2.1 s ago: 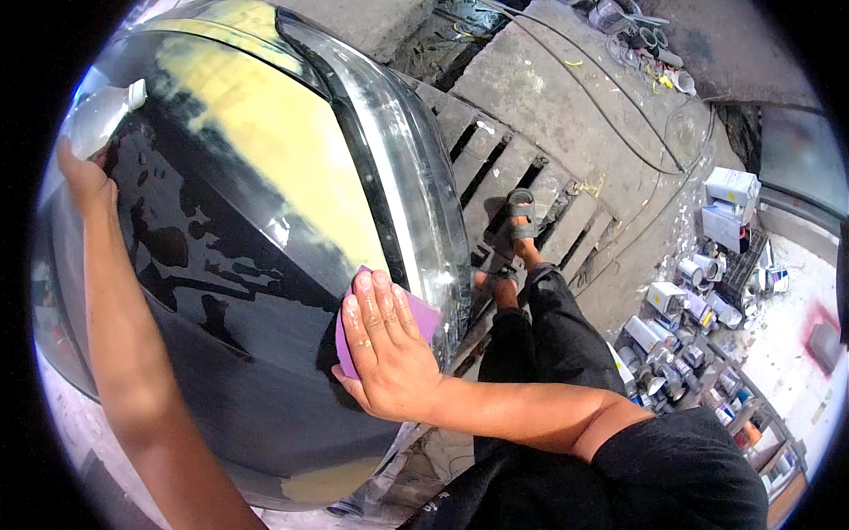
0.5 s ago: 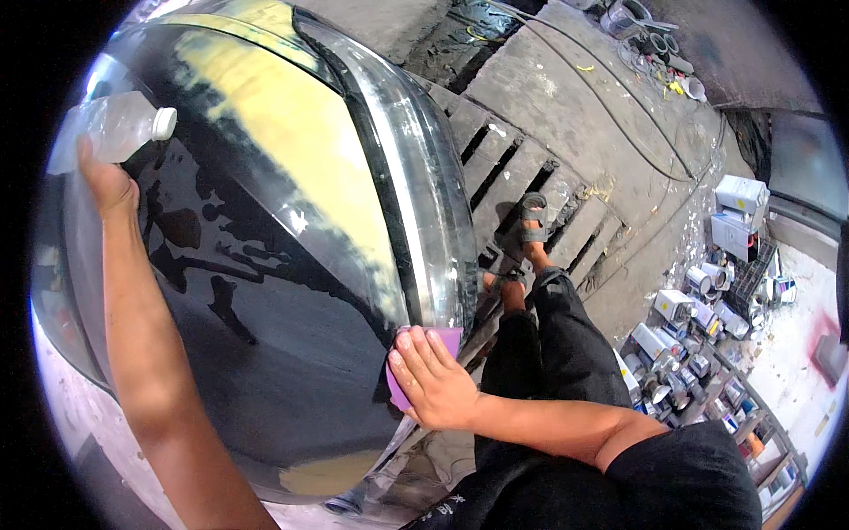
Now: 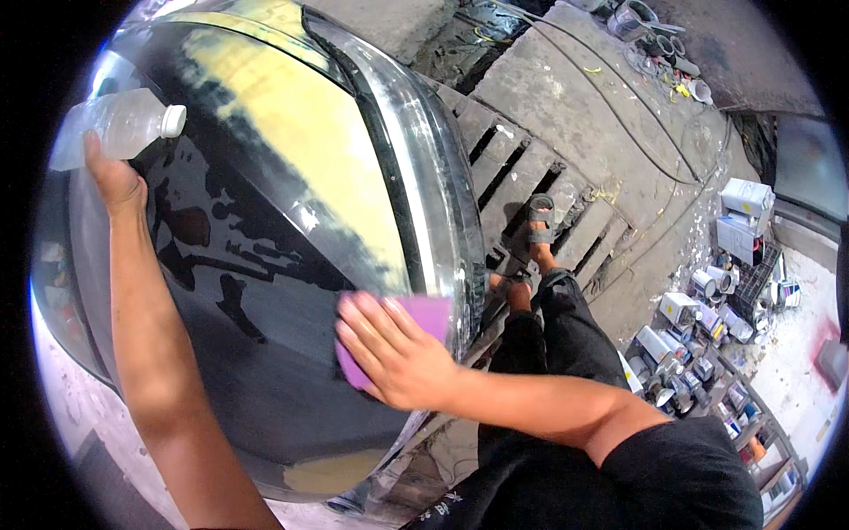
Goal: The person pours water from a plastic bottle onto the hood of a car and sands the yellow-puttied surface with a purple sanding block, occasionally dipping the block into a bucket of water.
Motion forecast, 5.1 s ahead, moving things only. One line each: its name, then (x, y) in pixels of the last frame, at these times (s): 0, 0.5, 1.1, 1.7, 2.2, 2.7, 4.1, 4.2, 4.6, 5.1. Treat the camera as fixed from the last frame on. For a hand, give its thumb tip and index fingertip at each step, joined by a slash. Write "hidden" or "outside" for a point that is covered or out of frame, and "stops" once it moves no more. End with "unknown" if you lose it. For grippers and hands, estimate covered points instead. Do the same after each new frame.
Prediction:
clear plastic water bottle: (114, 127) (116, 129) (114, 144) (118, 139) (117, 156) (101, 188) (99, 186) (98, 190) (107, 187) (106, 149)
purple sandpaper sheet: (395, 337) (361, 211) (392, 257) (354, 140) (321, 113) (262, 65) (197, 35) (200, 42) (354, 181) (391, 244)
white bottle cap: (174, 121) (181, 126) (184, 142) (187, 138) (192, 133) (162, 113) (151, 104) (150, 110) (172, 122) (177, 97)
left hand: (91, 134)/(111, 108) (94, 137)/(113, 114) (97, 150)/(116, 128) (99, 152)/(124, 123) (101, 170)/(124, 141) (89, 189)/(105, 173) (88, 194)/(107, 168) (87, 196)/(107, 170) (92, 195)/(112, 174) (94, 153)/(114, 136)
right hand: (370, 389)/(352, 331) (307, 279)/(317, 194) (328, 277)/(350, 197) (287, 166)/(331, 103) (257, 156)/(279, 89) (205, 107)/(228, 55) (155, 94)/(162, 61) (156, 99)/(162, 65) (327, 263)/(299, 194) (347, 306)/(339, 229)

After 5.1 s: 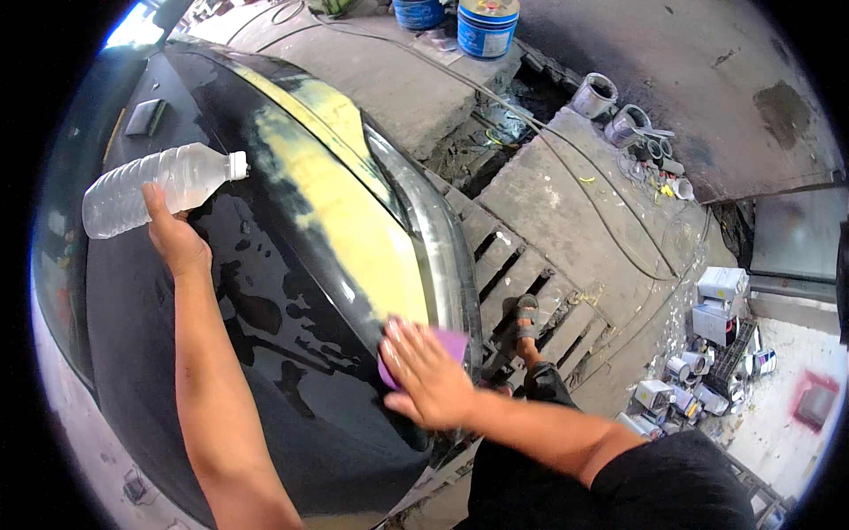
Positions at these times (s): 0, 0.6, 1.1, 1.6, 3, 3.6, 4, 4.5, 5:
clear plastic water bottle: (159, 187) (166, 179) (165, 180) (165, 178) (166, 176) (162, 212) (347, 457) (468, 486) (496, 472)
purple sandpaper sheet: (424, 356) (424, 372) (423, 370) (420, 379) (354, 197) (437, 464) (444, 452) (489, 485) (523, 471)
white bottle cap: (237, 166) (243, 182) (240, 182) (240, 178) (243, 167) (253, 200) (358, 364) (424, 431) (450, 407)
left hand: (148, 188)/(167, 175) (153, 182)/(172, 171) (152, 179)/(170, 170) (153, 176)/(172, 165) (152, 179)/(173, 164) (159, 217)/(174, 197) (352, 440)/(330, 386) (395, 455)/(387, 420) (429, 319)/(407, 266)
right hand: (385, 399)/(384, 339) (386, 417)/(385, 358) (383, 408)/(390, 349) (376, 395)/(401, 342) (295, 241)/(297, 181) (421, 495)/(407, 461) (446, 451)/(421, 417) (464, 496)/(459, 436) (502, 489)/(494, 413)

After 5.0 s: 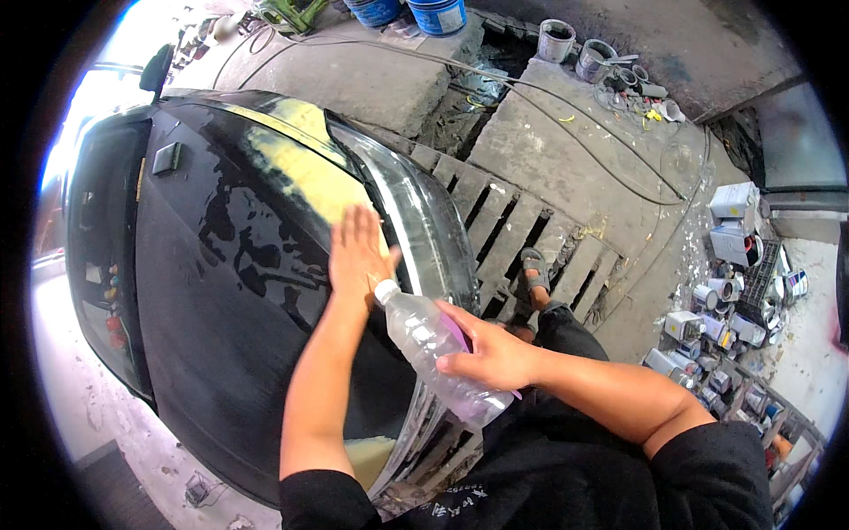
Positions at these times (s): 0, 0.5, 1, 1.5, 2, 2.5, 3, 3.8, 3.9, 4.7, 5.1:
clear plastic water bottle: (440, 355) (430, 365) (411, 249) (372, 215) (306, 177) (331, 197) (414, 242) (454, 242) (452, 240) (324, 178) (297, 173)
purple sandpaper sheet: (467, 355) (453, 360) (428, 233) (389, 195) (325, 160) (345, 180) (424, 227) (452, 218) (446, 217) (324, 149) (289, 145)
white bottle cap: (387, 291) (377, 309) (343, 201) (309, 181) (259, 141) (283, 162) (351, 208) (374, 224) (369, 229) (257, 196) (247, 212)
left hand: (396, 247)/(371, 209) (404, 326)/(393, 294) (321, 167)/(288, 150) (369, 232)/(326, 207) (253, 130)/(226, 130) (319, 165)/(287, 147) (373, 231)/(352, 204) (386, 254)/(358, 233) (404, 296)/(378, 272) (290, 208)/(248, 233) (267, 193)/(237, 225)
right hand: (440, 366)/(437, 304) (424, 375)/(424, 318) (412, 252)/(409, 211) (366, 212)/(366, 185) (301, 174)/(317, 147) (322, 193)/(339, 169) (405, 238)/(404, 214) (439, 241)/(427, 213) (433, 243)/(419, 220) (312, 177)/(307, 166) (283, 168)/(283, 169)

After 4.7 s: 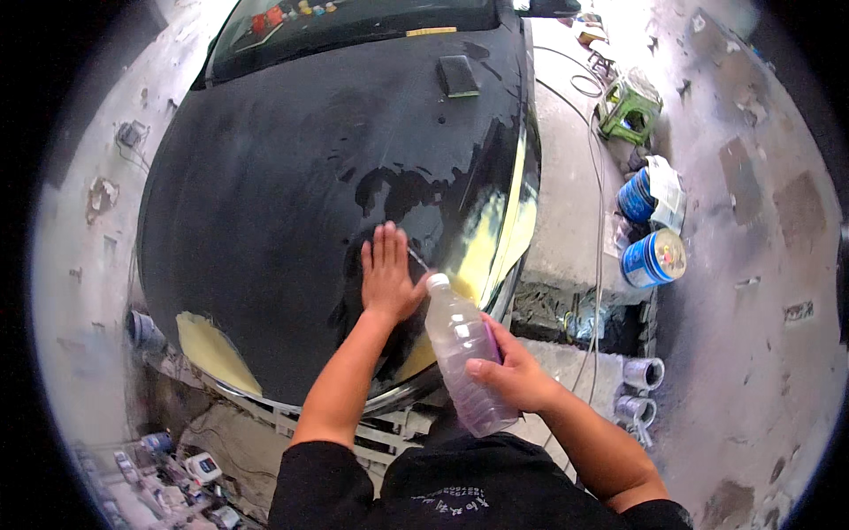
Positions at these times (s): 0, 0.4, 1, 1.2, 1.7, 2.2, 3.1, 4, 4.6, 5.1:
clear plastic water bottle: (467, 358) (466, 328) (491, 335) (491, 327) (461, 331) (446, 301) (479, 256) (448, 262) (446, 369) (420, 450)
purple sandpaper sheet: (491, 350) (490, 315) (496, 310) (497, 303) (468, 307) (459, 287) (454, 184) (418, 213) (390, 320) (374, 407)
green and black sanding block: (459, 77) (459, 77) (459, 77) (459, 77) (459, 77) (459, 77) (459, 77) (459, 77) (427, 73) (408, 350)
white bottle cap: (438, 284) (420, 266) (421, 314) (423, 308) (393, 309) (378, 269) (437, 210) (378, 237) (358, 361) (338, 455)
left hand: (429, 271)/(395, 230) (438, 243)/(401, 212) (340, 364)/(334, 398) (341, 354)/(334, 390) (363, 338)/(338, 371) (415, 305)/(420, 292) (511, 251)/(457, 229) (475, 248)/(402, 249) (455, 355)/(388, 354) (428, 469)/(370, 428)
right hand: (466, 365)/(473, 317) (470, 333)/(466, 290) (497, 333)/(465, 308) (500, 327)/(470, 303) (469, 332)/(442, 300) (460, 311)/(430, 262) (472, 172)/(464, 167) (437, 130)/(431, 118) (429, 77)/(442, 62) (415, 333)/(383, 335)

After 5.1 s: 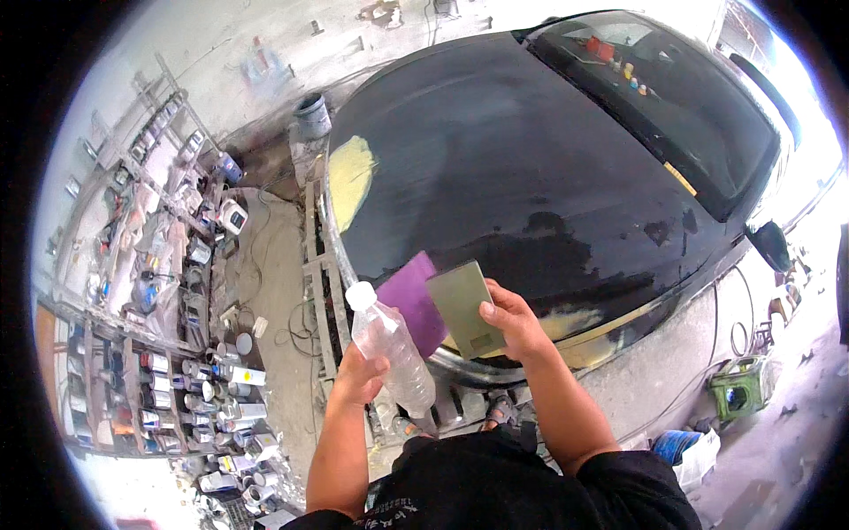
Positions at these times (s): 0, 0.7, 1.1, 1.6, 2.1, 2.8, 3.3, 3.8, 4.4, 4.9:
clear plastic water bottle: (394, 354) (243, 365) (230, 357) (232, 293) (261, 236) (279, 159) (285, 125) (291, 111) (290, 98) (311, 112)
purple sandpaper sheet: (411, 305) (306, 320) (278, 307) (268, 267) (265, 200) (282, 131) (292, 101) (293, 86) (339, 93) hidden
green and black sanding block: (466, 309) (326, 310) (295, 296) (279, 257) (260, 205) (284, 128) (294, 101) (293, 88) (339, 93) hidden
white bottle cap: (361, 295) (231, 340) (223, 337) (233, 281) (259, 219) (282, 136) (292, 107) (290, 92) hidden hidden
left hand: (386, 362)/(389, 314) (258, 371)/(228, 341) (235, 348)/(224, 340) (240, 292)/(230, 281) (268, 241)/(260, 222) (276, 169)/(275, 153) (282, 135)/(282, 120) (280, 116)/(295, 110) (292, 98)/(290, 99) (312, 112)/(309, 112)
right hand: (481, 305)/(465, 287) (331, 300)/(327, 294) (296, 284)/(298, 283) (281, 257)/(282, 249) (250, 220)/(268, 220) (275, 135)/(288, 138) (286, 106)/(297, 108) (287, 96)/(291, 90) (327, 99)/(336, 98) (320, 113)/(326, 113)

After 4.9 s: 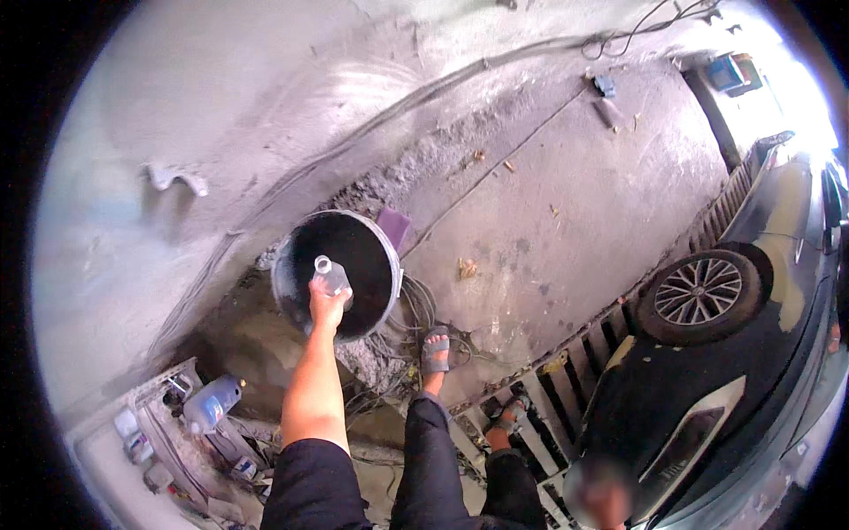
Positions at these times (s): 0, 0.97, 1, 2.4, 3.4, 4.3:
clear plastic water bottle: (333, 281) (318, 283) (319, 282) (329, 272) (699, 373) outside
purple sandpaper sheet: hidden hidden hidden (537, 471) outside outside
green and black sanding block: hidden hidden hidden (558, 469) outside outside
white bottle cap: hidden hidden hidden (556, 481) outside hidden
left hand: (348, 291)/(325, 278) (351, 297)/(341, 292) (349, 297)/(339, 292) (345, 273)/(327, 262) (686, 402)/(708, 351) outside
right hand: (585, 497)/(599, 491) (550, 489)/(555, 488) (550, 487)/(556, 486) (547, 483)/(557, 482) outside outside

